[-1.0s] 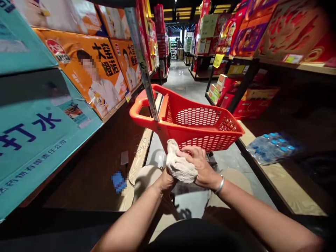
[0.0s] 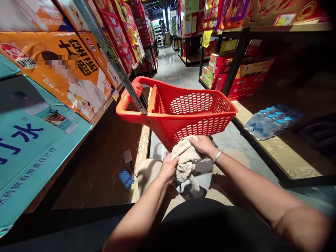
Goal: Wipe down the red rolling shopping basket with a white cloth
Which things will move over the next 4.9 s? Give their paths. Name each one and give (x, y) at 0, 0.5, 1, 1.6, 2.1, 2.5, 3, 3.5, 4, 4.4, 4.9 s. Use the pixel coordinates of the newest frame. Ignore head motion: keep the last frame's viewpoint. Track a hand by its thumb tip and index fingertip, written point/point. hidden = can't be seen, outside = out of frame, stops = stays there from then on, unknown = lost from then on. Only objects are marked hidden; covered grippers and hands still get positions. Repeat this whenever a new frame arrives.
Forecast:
white cloth: (185, 157) (181, 162) (184, 157) (177, 150) (176, 116) (162, 115) (158, 115) (165, 118) (161, 111) (162, 111) (165, 114)
left hand: (183, 157)/(182, 151) (179, 159)/(182, 155) (173, 150)/(173, 150) (179, 150)/(174, 140) (143, 125)/(133, 112) (138, 113)/(141, 114) (139, 120)/(140, 114) (142, 123)/(145, 114) (146, 124)/(147, 115) stops
right hand: (191, 141)/(191, 144) (186, 164)/(178, 153) (185, 151)/(176, 151) (179, 148)/(175, 137) (177, 123)/(173, 113) (169, 123)/(157, 116) (161, 117)/(150, 112) (161, 119)/(163, 113) (159, 114)/(158, 106) (163, 117)/(161, 111) (164, 120)/(158, 105)

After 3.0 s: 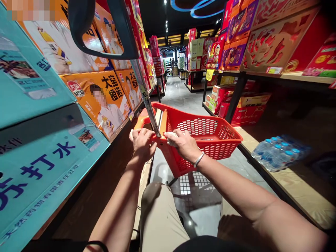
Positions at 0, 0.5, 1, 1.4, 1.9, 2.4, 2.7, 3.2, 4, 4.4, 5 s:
red rolling shopping basket: (189, 139) (190, 138) (191, 138) (193, 137) (191, 138) (190, 140) (190, 140) (190, 139) (189, 140) (188, 131) (183, 125)
white cloth: (172, 138) (179, 143) (175, 135) (175, 135) (179, 139) (194, 135) (174, 137) (174, 137) (180, 156) (179, 127) (187, 114)
left hand: (154, 142)/(155, 136) (157, 145)/(160, 137) (160, 146)/(162, 138) (161, 146)/(163, 138) (162, 146)/(162, 138) (161, 146)/(162, 137) (163, 147)/(162, 136) (161, 142)/(162, 136) (162, 139)/(159, 135) (164, 127)/(160, 127) (166, 119)/(161, 119)
right hand: (174, 141)/(164, 135) (176, 143)/(177, 138) (174, 138)/(173, 131) (176, 141)/(175, 134) (177, 144)/(173, 130) (187, 141)/(190, 133) (173, 146)/(169, 138) (175, 144)/(173, 136) (182, 158)/(176, 158) (181, 133)/(176, 129) (188, 121)/(184, 117)

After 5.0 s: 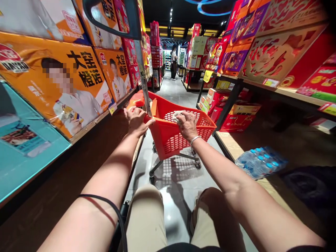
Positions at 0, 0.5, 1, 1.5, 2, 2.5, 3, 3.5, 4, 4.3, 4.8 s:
white cloth: (178, 116) (189, 123) (182, 124) (175, 126) (191, 130) (169, 148) (177, 147) (199, 127) (184, 132) (179, 149) (186, 149)
left hand: (154, 120)/(148, 119) (149, 121)/(145, 118) (147, 121)/(145, 116) (167, 131)/(170, 119) (161, 129)/(166, 121) (160, 131)/(167, 122) (163, 130)/(168, 123) (168, 133)/(173, 123) stops
right hand: (179, 125)/(175, 120) (188, 130)/(186, 124) unknown

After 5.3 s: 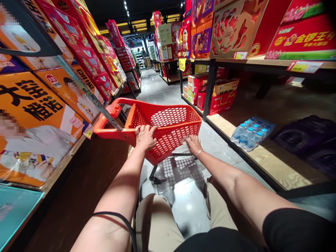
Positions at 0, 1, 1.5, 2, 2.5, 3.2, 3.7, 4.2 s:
white cloth: (185, 142) (198, 119) (198, 124) (180, 132) (193, 123) (195, 126) (194, 128) (192, 133)
left hand: (154, 138)/(156, 128) (156, 137)/(158, 128) (167, 138)/(168, 125) (172, 137)/(173, 128) (172, 134)/(172, 127) (170, 134)/(170, 129) (180, 138)/(180, 130) (174, 138)/(176, 133)
right hand: (189, 142)/(184, 139) (198, 124)/(195, 119) (198, 129)/(196, 122) (184, 140)/(178, 135) (194, 131)/(189, 127) (200, 129)/(193, 122) (199, 132)/(190, 128) (197, 138)/(189, 132)

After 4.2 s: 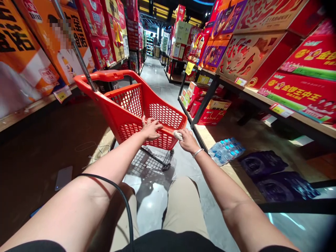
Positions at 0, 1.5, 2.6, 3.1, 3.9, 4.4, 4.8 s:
white cloth: (178, 135) (167, 147) (172, 138) (180, 128) (155, 150) (160, 153) (169, 142)
left hand: (159, 134)/(163, 130) (157, 139)/(164, 132) (157, 135)/(158, 133) (154, 137)/(156, 140) (149, 129)/(151, 138) (151, 133)/(153, 139) (155, 143)/(151, 143)
right hand: (181, 141)/(175, 133) (171, 154)/(165, 146) (173, 140)/(171, 137) (184, 132)/(178, 127) (158, 152)/(152, 149) (163, 156)/(157, 153) (171, 148)/(167, 141)

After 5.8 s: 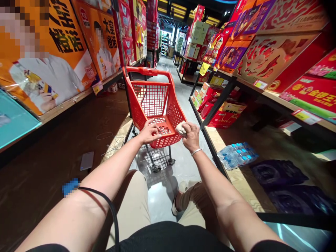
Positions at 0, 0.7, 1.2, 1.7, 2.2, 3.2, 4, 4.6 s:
white cloth: (181, 128) (170, 132) (178, 129) (168, 138) (163, 145) (170, 121) (173, 114) (164, 128)
left hand: (162, 137)/(156, 138) (155, 135)/(159, 130) (158, 139)/(163, 129) (162, 140)/(168, 133) (155, 139)/(164, 132) (157, 141)/(162, 135) (156, 141)/(157, 137) (154, 138)/(157, 138)
right hand: (184, 135)/(181, 128) (173, 135)/(172, 131) (181, 131)/(175, 128) (170, 143)/(167, 135) (166, 147)/(163, 142) (170, 122)/(167, 120) (175, 116)/(172, 114) (164, 135)/(164, 124)

